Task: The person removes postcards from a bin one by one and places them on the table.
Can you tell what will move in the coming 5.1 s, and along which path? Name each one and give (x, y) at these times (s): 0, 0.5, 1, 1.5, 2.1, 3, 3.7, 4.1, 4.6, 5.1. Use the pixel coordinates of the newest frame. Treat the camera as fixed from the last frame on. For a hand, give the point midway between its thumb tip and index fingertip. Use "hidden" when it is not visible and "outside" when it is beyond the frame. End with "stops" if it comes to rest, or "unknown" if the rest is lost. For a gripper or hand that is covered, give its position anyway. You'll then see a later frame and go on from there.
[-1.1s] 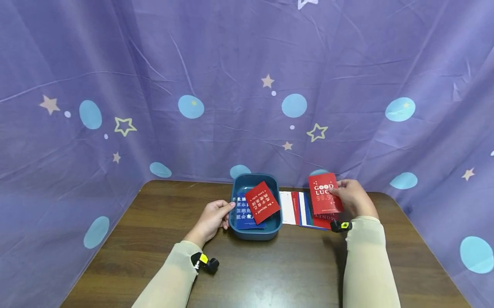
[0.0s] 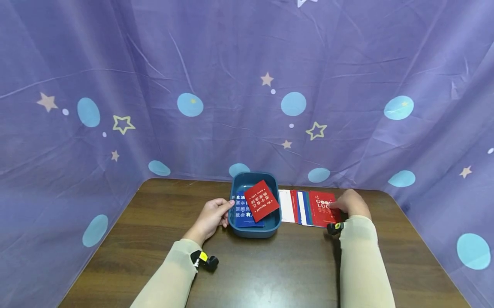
red Be Myself postcard: (262, 200) (262, 200) (260, 202) (256, 204) (267, 188) (326, 196) (329, 206) (330, 208) stops
right hand: (329, 207) (291, 184) (252, 186) (253, 190) (265, 182) (325, 190) (331, 206) (332, 205) (306, 184) (257, 188)

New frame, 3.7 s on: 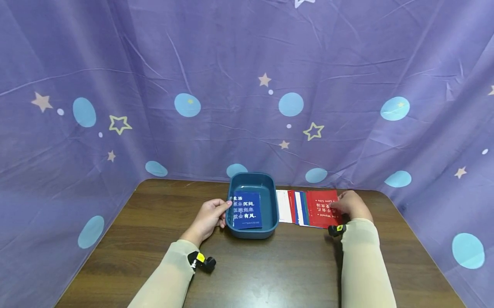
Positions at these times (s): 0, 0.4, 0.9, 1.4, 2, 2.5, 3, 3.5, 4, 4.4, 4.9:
blue postcard with four lines of Chinese text: (247, 210) (247, 210) (247, 210) (247, 210) (246, 211) (247, 209) (251, 200) (262, 194) (288, 189) (309, 189) (328, 200)
right hand: (329, 207) (330, 205) (303, 185) (255, 188) (241, 200) (244, 200) (248, 187) (263, 185) (288, 181) (310, 181) (329, 191)

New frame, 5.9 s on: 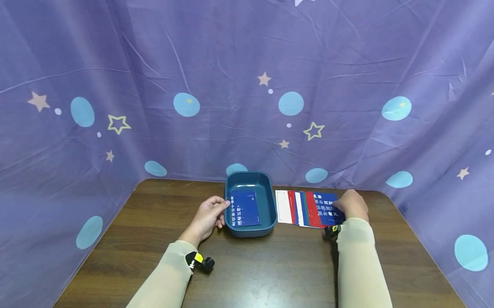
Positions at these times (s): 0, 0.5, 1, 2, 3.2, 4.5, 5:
blue postcard with two lines of text and a moon: (245, 208) (245, 208) (245, 208) (243, 209) (282, 187) (330, 209) (331, 208)
right hand: (333, 204) (305, 187) (270, 184) (237, 200) (283, 177) (333, 207) (334, 203)

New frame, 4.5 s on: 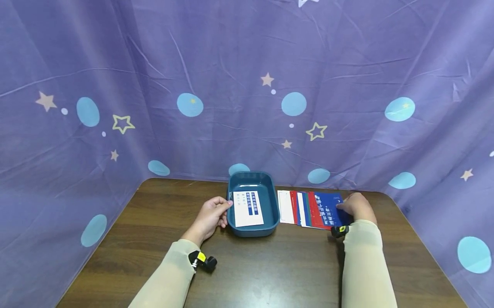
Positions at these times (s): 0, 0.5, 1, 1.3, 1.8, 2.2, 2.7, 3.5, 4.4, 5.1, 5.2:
blue postcard with two lines of text and a moon: (333, 210) (333, 209) (323, 208) stops
white postcard with blue text bars: (248, 209) (248, 209) (248, 209) (248, 209) (248, 209) (248, 209) (249, 206) (274, 190) (323, 187) (338, 205) (337, 207)
right hand: (336, 207) (336, 203) (294, 188) (264, 189) (241, 185) (239, 199) (245, 194) (269, 177) (322, 174) (339, 198) (339, 200)

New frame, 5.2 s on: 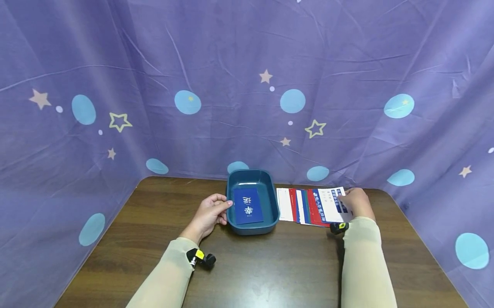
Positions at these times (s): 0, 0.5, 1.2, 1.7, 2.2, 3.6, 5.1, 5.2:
blue postcard with two large characters: (248, 205) (248, 205) (248, 205) (248, 205) (248, 206) (307, 185) (337, 206) (337, 207)
right hand: (338, 198) (337, 197) (291, 175) (242, 184) (236, 194) (305, 177) (339, 200) (339, 201)

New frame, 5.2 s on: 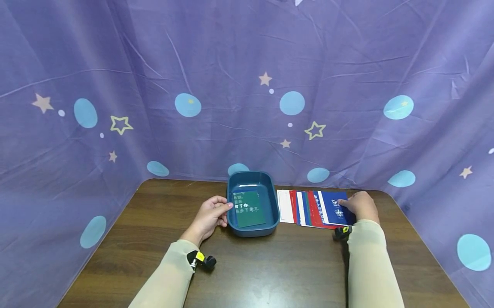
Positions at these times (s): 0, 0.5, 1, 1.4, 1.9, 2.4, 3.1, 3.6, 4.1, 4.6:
green postcard: (249, 209) (249, 209) (249, 209) (249, 209) (249, 209) (248, 210) (253, 202) (269, 188) (294, 190) (329, 188)
right hand: (340, 203) (338, 199) (305, 186) (275, 184) (241, 186) (240, 194) (250, 193) (268, 178) (295, 180) (328, 177)

